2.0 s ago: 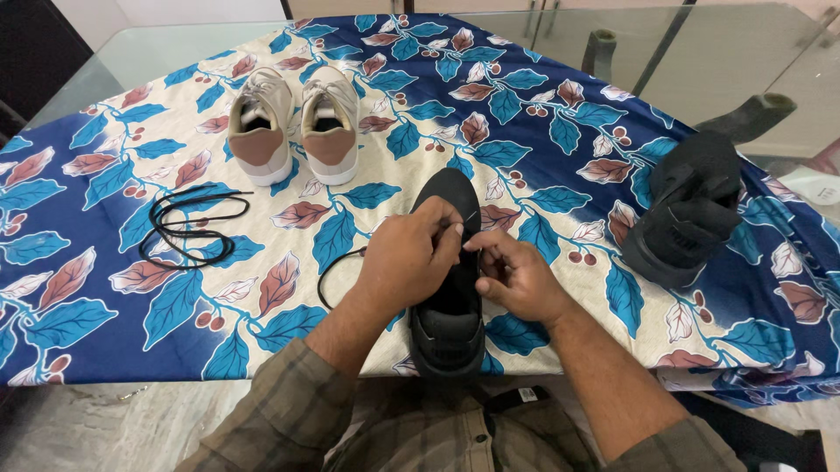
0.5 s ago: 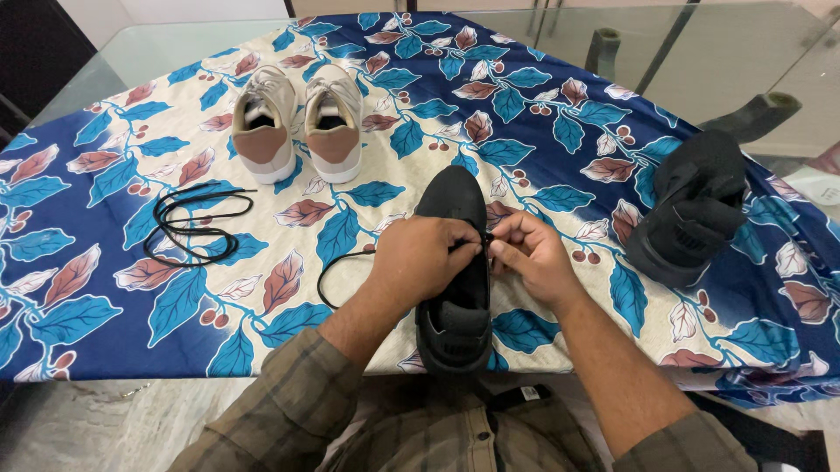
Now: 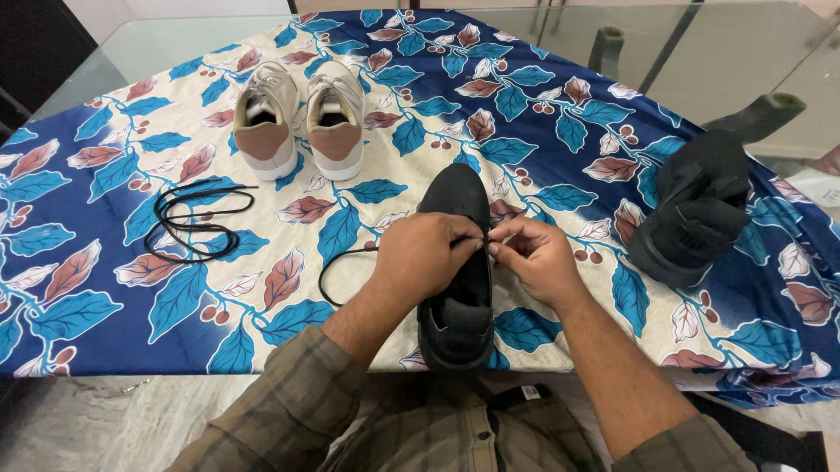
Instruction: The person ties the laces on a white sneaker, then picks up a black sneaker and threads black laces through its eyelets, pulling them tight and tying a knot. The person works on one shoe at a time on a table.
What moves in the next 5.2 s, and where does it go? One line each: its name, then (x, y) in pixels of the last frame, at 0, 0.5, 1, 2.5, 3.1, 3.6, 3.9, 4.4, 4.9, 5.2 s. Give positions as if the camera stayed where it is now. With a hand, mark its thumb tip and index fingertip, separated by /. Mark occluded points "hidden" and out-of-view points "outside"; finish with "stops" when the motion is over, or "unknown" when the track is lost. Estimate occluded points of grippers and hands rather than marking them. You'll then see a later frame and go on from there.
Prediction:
black shoelace: (484, 239) (451, 229) (453, 230) (453, 228) (471, 236) (457, 234) stops
left hand: (479, 244)/(476, 238) (407, 208)/(403, 197) (395, 259)/(394, 245) (416, 260)/(405, 224) (408, 253)/(413, 223) (410, 250)/(410, 256) (398, 234)/(396, 240) (282, 182)/(295, 143) (330, 222)/(320, 194) (326, 345)/(346, 317)
right hand: (492, 248)/(491, 240) (534, 218)/(532, 217) (536, 215)/(532, 217) (502, 250)/(502, 239) (615, 206)/(611, 214) (499, 252)/(502, 254) (528, 223)/(529, 231) (580, 197)/(579, 214) (634, 200)/(595, 204) (632, 196)/(594, 208)

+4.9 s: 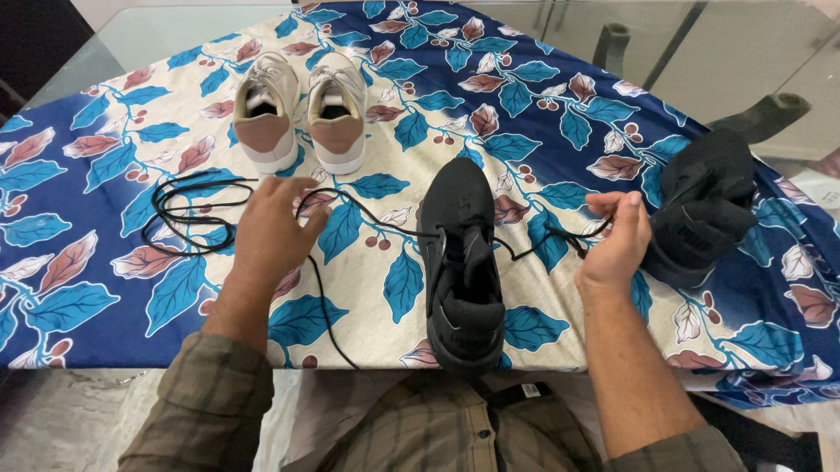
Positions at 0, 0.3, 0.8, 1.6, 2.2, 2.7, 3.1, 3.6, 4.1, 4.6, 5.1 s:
black shoelace: (459, 232) (459, 232) (456, 232) (477, 222) (499, 239) (500, 241) (499, 237) (502, 235) (470, 228) (460, 226) (472, 230)
left hand: (331, 217)/(321, 188) (326, 341)/(346, 313) (359, 260)/(362, 249) (465, 215)/(468, 218) (496, 243)/(485, 244) (494, 235)/(480, 239) (493, 231)/(473, 238) (499, 235)/(478, 246) (411, 220)/(403, 203) (332, 199)/(338, 198) (391, 238)/(390, 240)
right hand: (640, 198)/(600, 202) (636, 193)/(598, 206) (555, 209)/(565, 225) (509, 257)/(499, 263) (512, 256)/(498, 258) (512, 256)/(500, 260) (505, 255)/(509, 263) (503, 240)/(498, 249) (612, 202)/(608, 213) (509, 264)/(510, 247) (640, 198)/(631, 205)

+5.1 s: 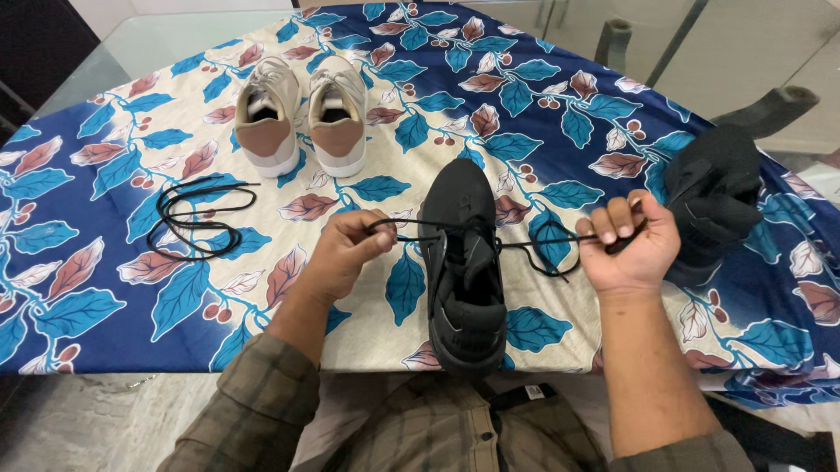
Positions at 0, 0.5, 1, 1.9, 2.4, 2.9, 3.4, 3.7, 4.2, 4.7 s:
black shoelace: (472, 229) (486, 234) (516, 240) (512, 260) (512, 255) (491, 244) (438, 236) (437, 238) (434, 238) (429, 241)
left hand: (390, 239)/(389, 241) (447, 255)/(447, 231) (441, 264)/(442, 228) (444, 269)/(440, 227) (418, 255)/(426, 230) (417, 253)/(432, 229) (418, 253)/(434, 225) (419, 253)/(434, 226) stops
right hand: (644, 195)/(635, 201) (545, 226)/(545, 229) (685, 195)/(666, 212) (531, 245)/(545, 226) (569, 207)/(562, 191) (490, 208)/(479, 194) (451, 243)/(452, 232) (449, 248)/(454, 245) (444, 245)/(449, 243) (436, 251)/(441, 249)

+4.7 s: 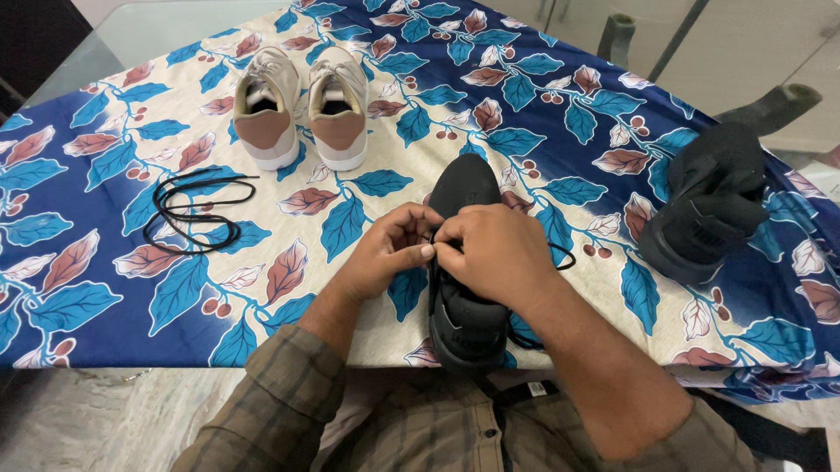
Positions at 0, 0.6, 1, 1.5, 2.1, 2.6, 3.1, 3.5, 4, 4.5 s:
black sneaker: (467, 264) (467, 264) (467, 264) (467, 264) (467, 264) (480, 253) (488, 253) (489, 254) (469, 248) (469, 247)
black shoelace: (433, 240) (479, 234) (480, 235) (477, 233) (482, 237) (482, 212) (485, 227) (488, 221) (483, 222) (482, 225)
left hand: (428, 249)/(438, 223) (386, 194)/(389, 197) (380, 200)/(382, 218) (346, 184)/(365, 194) (426, 248)/(417, 252) (368, 204)/(365, 218) (403, 220)/(382, 195) (481, 274)/(466, 220) (441, 254)/(439, 215) (431, 253)/(426, 254)
right hand: (440, 250)/(444, 248) (511, 234)/(502, 196) (561, 186)/(541, 192) (515, 258)/(515, 255) (523, 246)/(524, 245) (564, 205)/(563, 210) (554, 217)/(555, 199) (527, 267)/(511, 207) (519, 233)/(517, 208) (552, 253)/(559, 236)

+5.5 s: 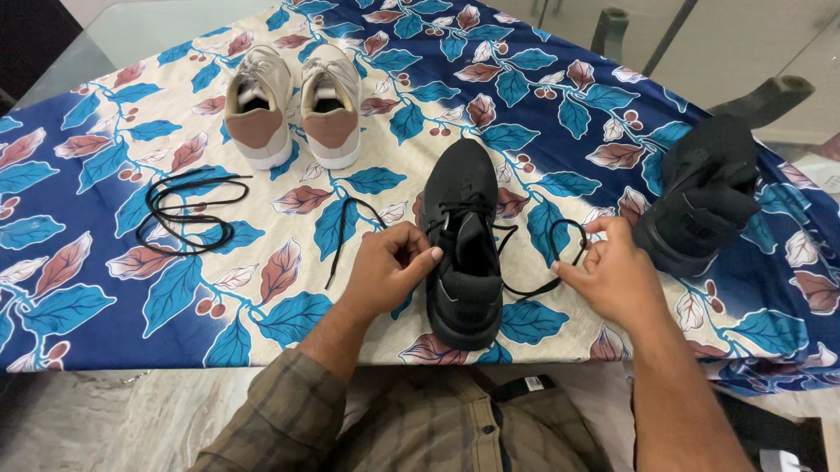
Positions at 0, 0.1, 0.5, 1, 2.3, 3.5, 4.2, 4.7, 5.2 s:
black shoelace: (480, 223) (479, 223) (481, 223) (478, 219) (445, 220) (464, 220) (463, 219) (459, 217) (434, 226)
left hand: (437, 254)/(422, 259) (436, 253)/(422, 258) (438, 254)/(426, 255) (438, 252)/(429, 250) (428, 243)/(432, 238) (362, 202)/(372, 206) (357, 205)/(375, 214) (426, 249)/(418, 250) (310, 194)/(317, 216)
right hand: (561, 266)/(594, 235) (563, 265)/(588, 234) (540, 292)/(536, 280) (539, 300)/(533, 286) (454, 233)/(457, 227) (518, 218)/(516, 196) (549, 195)/(528, 207) (490, 244)/(501, 216) (488, 247)/(497, 218)

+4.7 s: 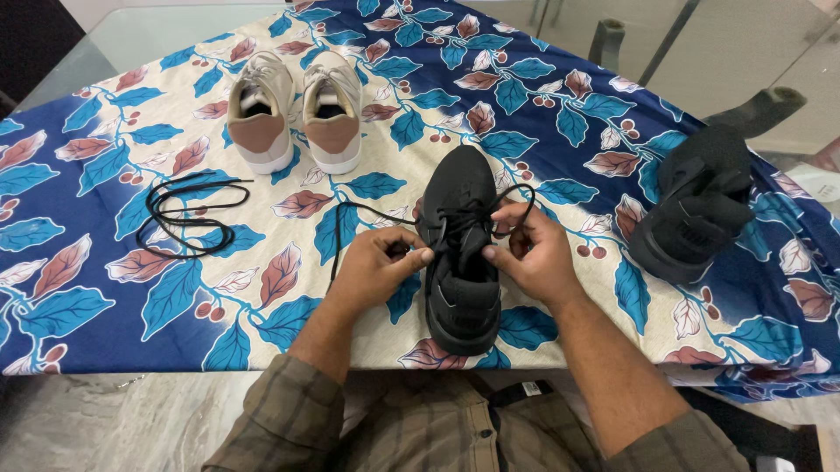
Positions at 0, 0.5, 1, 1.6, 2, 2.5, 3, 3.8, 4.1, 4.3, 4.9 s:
black shoelace: (458, 222) (433, 230) (436, 230) (430, 234) (435, 232) (497, 230) (496, 228) (494, 229) (493, 229) (496, 233) (464, 232)
left hand: (425, 253)/(417, 253) (311, 198)/(317, 219) (247, 224)/(336, 229) (332, 285)/(345, 273) (356, 239)/(358, 237) (496, 238)/(495, 234) (493, 240)/(483, 238) (486, 238)/(481, 239) (490, 238)/(484, 238) (497, 240)/(488, 238) (402, 207)/(403, 210)
right hand: (489, 248)/(499, 220) (487, 251)/(495, 222) (488, 250)/(496, 223) (492, 249)/(506, 250) (507, 242)/(503, 248) (511, 241)/(496, 241) (512, 241)/(498, 243) (508, 241)/(501, 248) (509, 242)/(502, 250) (506, 239)/(501, 247) (602, 191)/(596, 194)

